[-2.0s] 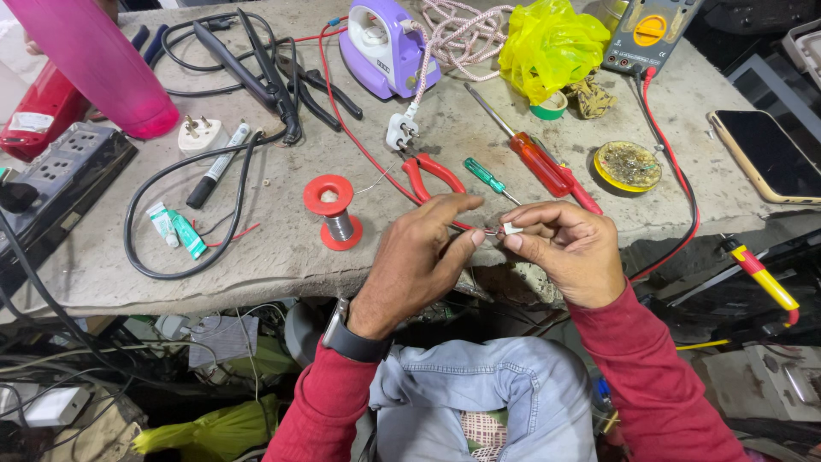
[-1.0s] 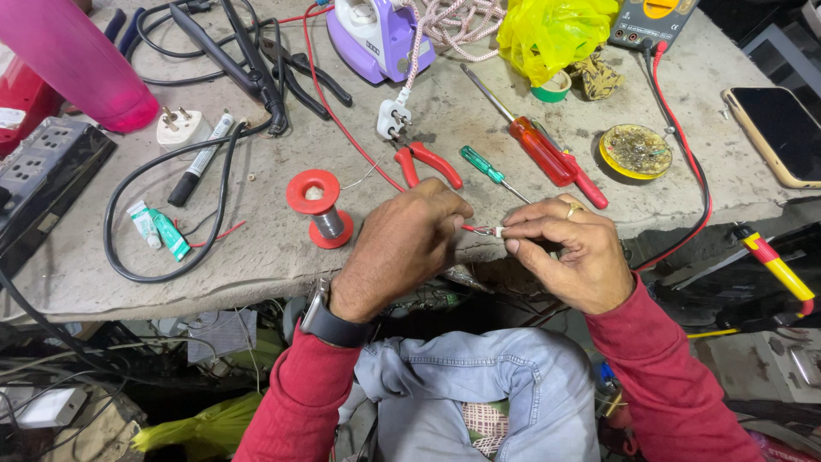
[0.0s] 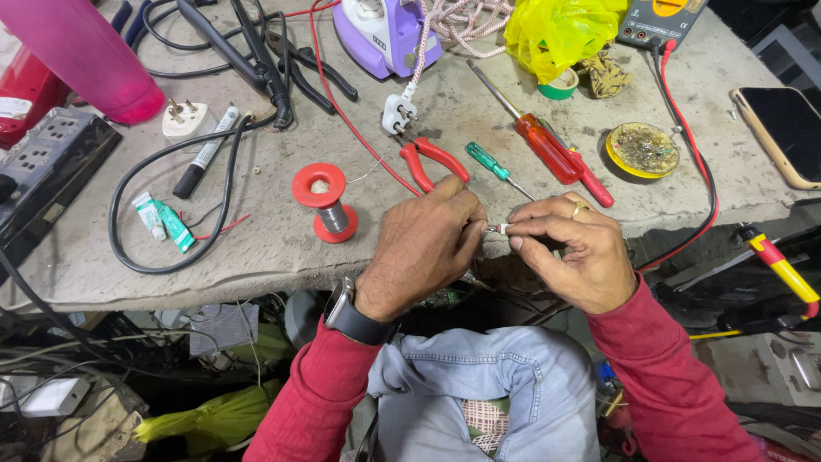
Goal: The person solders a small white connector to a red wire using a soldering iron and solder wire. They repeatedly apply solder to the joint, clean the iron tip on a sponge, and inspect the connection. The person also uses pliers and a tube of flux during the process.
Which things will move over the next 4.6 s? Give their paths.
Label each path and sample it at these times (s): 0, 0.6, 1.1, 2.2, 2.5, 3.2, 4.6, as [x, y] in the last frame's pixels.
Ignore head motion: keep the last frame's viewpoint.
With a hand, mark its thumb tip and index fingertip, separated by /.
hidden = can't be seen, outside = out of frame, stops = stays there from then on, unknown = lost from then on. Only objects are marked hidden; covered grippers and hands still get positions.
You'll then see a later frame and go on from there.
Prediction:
long red wire: [346, 123] [355, 129] [349, 124] [346, 120] [348, 119] [344, 125] [363, 136]
round yellow flux tin: [640, 151] [640, 151] [655, 144] [528, 221] [534, 211] [643, 151] [654, 152]
left hand: [483, 228]/[474, 222] [473, 226]/[478, 197] [474, 225]/[475, 221] [474, 227]/[471, 218] [475, 228]/[472, 219] [472, 236]/[468, 224] [499, 243]/[479, 231]
right hand: [519, 244]/[514, 229] [643, 170]/[708, 129] [630, 187]/[707, 110] [547, 238]/[532, 216] [551, 233]/[537, 199] [628, 173]/[693, 137] [509, 236]/[518, 229]

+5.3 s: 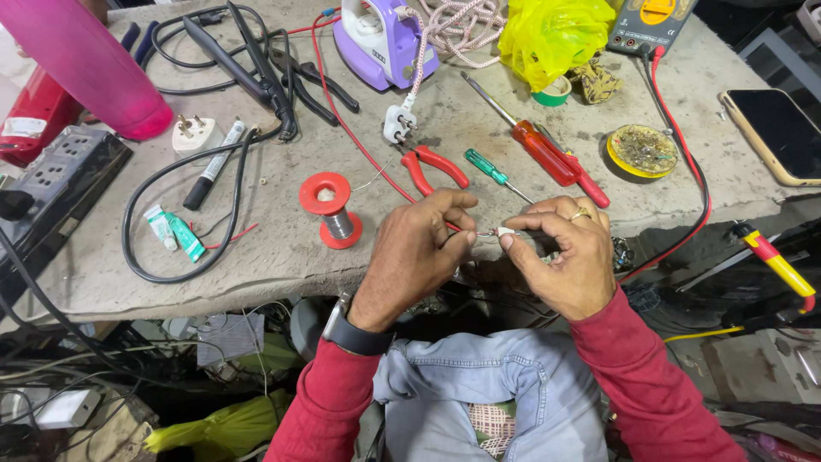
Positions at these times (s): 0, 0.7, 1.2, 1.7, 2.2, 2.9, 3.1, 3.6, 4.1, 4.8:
long red wire: [349, 133] [356, 159] stops
red spool of solder wire: [331, 209] [331, 209] [329, 226] [430, 270] [426, 254] [431, 247] [431, 246] [433, 246] [419, 243] [287, 191]
yellow and red soldering iron: [762, 249] [762, 249] [715, 200] [673, 157] [552, 134] [542, 138] stops
left hand: [468, 238]/[469, 206] [342, 209]/[237, 168] [347, 237]/[306, 182] [461, 265]/[424, 227] [444, 251]/[415, 216] [445, 246]/[419, 208] [445, 247]/[419, 210] [445, 248]/[417, 207] [435, 241]/[411, 205] [304, 188]/[265, 154]
right hand: [504, 242]/[512, 226] [806, 285]/[746, 280] [813, 263]/[787, 271] [729, 132]/[694, 167] [580, 69]/[570, 99] [566, 78]/[553, 98] [567, 78]/[558, 103] [565, 79]/[556, 102] [563, 76]/[553, 94] [562, 74]/[554, 103]

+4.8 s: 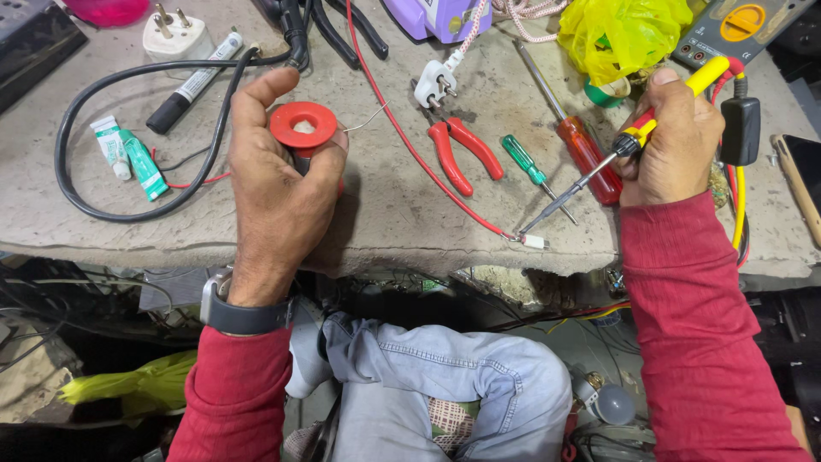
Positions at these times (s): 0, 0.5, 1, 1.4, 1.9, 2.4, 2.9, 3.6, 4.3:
red spool of solder wire: [305, 136] [336, 174] [473, 246] [481, 244] [486, 242] [486, 241] [379, 168] [304, 148] [455, 292]
yellow and red soldering iron: [631, 141] [632, 143] [631, 141] [629, 143] [630, 143] [629, 142] [634, 141] [679, 128] [811, 288]
left hand: [331, 138]/[291, 81] [377, 170]/[328, 106] [479, 253]/[475, 161] [480, 252]/[482, 160] [482, 248]/[485, 160] [483, 250]/[488, 161] [422, 163]/[374, 95] [353, 131]/[297, 88] [473, 286]/[467, 211]
right hand: [669, 75]/[644, 107] [669, 75]/[648, 110] [671, 76]/[652, 114] [667, 78]/[645, 109] [667, 78]/[643, 107] [668, 78]/[640, 109] [676, 73]/[654, 110] [775, 70]/[719, 107] outside

